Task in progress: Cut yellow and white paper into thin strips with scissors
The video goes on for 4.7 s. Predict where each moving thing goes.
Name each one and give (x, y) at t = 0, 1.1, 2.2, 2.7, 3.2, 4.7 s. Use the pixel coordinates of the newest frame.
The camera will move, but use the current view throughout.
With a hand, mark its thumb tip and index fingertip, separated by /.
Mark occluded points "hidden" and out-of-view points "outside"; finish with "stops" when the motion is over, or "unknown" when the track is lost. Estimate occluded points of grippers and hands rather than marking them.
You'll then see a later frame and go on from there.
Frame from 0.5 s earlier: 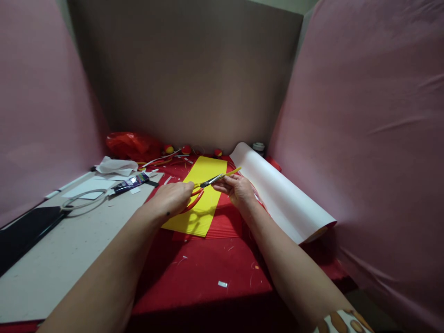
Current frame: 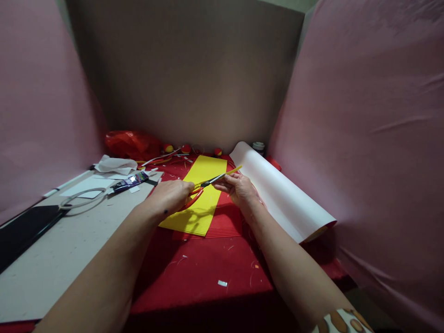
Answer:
red and yellow handled scissors: (203, 185) (205, 186) (205, 185) (205, 185) (206, 186) (204, 173)
left hand: (190, 196)/(188, 197) (195, 199)/(190, 199) (187, 203)/(188, 200) (189, 199)/(190, 196) (191, 201)/(190, 202) (197, 189)/(192, 188)

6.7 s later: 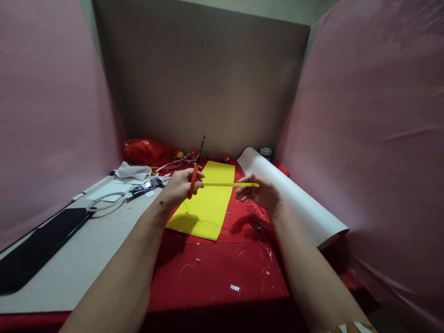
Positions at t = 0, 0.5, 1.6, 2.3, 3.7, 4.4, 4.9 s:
red and yellow handled scissors: (197, 165) (209, 167) (221, 184) (223, 188) stops
thin yellow paper strip: (230, 185) (213, 205) (245, 166) (244, 167) stops
left hand: (204, 185)/(203, 179) (206, 185)/(208, 181) (215, 199)/(214, 200) (220, 199)/(214, 199) (220, 198)/(214, 200) (217, 200)/(211, 204) (218, 199)/(210, 202)
right hand: (252, 174)/(240, 182) (221, 211)/(221, 213) (243, 171)/(246, 172) (241, 173)/(244, 173) (240, 175)/(244, 175) stops

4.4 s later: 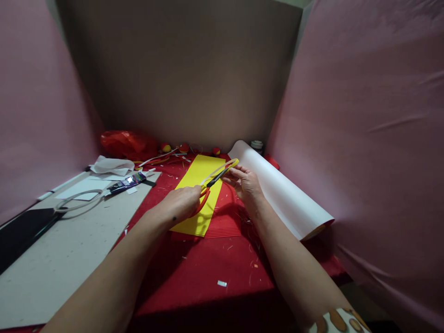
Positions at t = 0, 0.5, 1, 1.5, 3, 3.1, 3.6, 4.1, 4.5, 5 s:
right hand: (230, 170)/(233, 168) (228, 170)/(230, 170) (228, 171)/(230, 171) (224, 175)/(225, 174) (224, 174)/(224, 172) (224, 174)/(224, 172) (226, 173)/(230, 170) (227, 171)/(229, 170) stops

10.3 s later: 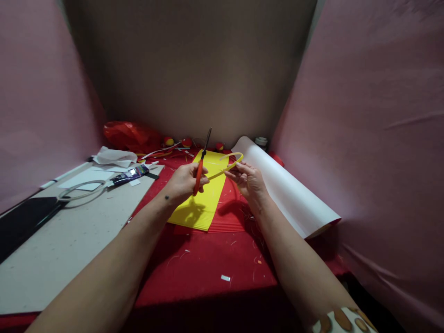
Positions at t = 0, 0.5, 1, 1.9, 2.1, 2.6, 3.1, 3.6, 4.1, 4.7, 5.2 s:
red and yellow handled scissors: (202, 161) (201, 160) (171, 169) (182, 165) (180, 164) (179, 164) (174, 163) (175, 163) (172, 164) (184, 170) (194, 169)
thin yellow paper strip: (232, 165) (225, 169) (225, 171) (238, 164) (231, 168) (228, 168) (224, 170) (225, 170) (236, 157) (234, 167) (228, 170)
left hand: (210, 181)/(209, 174) (207, 181)/(205, 173) (187, 169)/(188, 165) (195, 179)/(192, 173) (194, 179)/(190, 174) (187, 183)/(184, 175) (176, 182)/(174, 181) (175, 182)/(173, 181) (187, 180)/(182, 175) (199, 180)/(199, 174) (204, 187)/(202, 181)
right hand: (236, 165)/(238, 164) (231, 165)/(223, 165) (235, 164)/(230, 165) (249, 159)/(248, 158) (249, 160)/(248, 158) (255, 160)/(253, 157) (261, 159)/(262, 157) (262, 159)/(264, 157) (265, 158)/(264, 157) (217, 175)/(214, 179) (228, 169)/(224, 168)

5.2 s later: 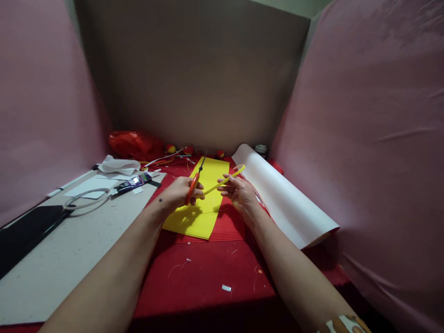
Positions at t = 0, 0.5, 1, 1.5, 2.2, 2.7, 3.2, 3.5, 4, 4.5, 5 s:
red and yellow handled scissors: (196, 178) (188, 181) (197, 176) (194, 173) (193, 166) (193, 161) (194, 163) (187, 163) (174, 162) (185, 163) (191, 168)
thin yellow paper strip: (229, 179) (227, 180) (229, 180) (229, 180) (222, 171) (239, 171) (229, 170) (227, 170) (228, 171) (228, 175) (227, 179)
left hand: (205, 195)/(203, 189) (203, 191)/(201, 188) (209, 195)/(206, 187) (207, 191)/(205, 184) (206, 184)/(205, 176) (209, 176)/(208, 160) (197, 182)/(193, 178) (191, 181)/(186, 177) (190, 179)/(185, 174) (197, 184)/(193, 174) (198, 187)/(198, 177)
right hand: (229, 177)/(225, 176) (235, 176)/(232, 173) (220, 182)/(218, 183) (218, 185)/(214, 190) (226, 179)/(222, 181) (257, 157)/(255, 158) (250, 164)/(251, 163) (253, 165)/(253, 164) (260, 167)/(260, 167) (249, 168)/(248, 166) (229, 179)/(228, 180)

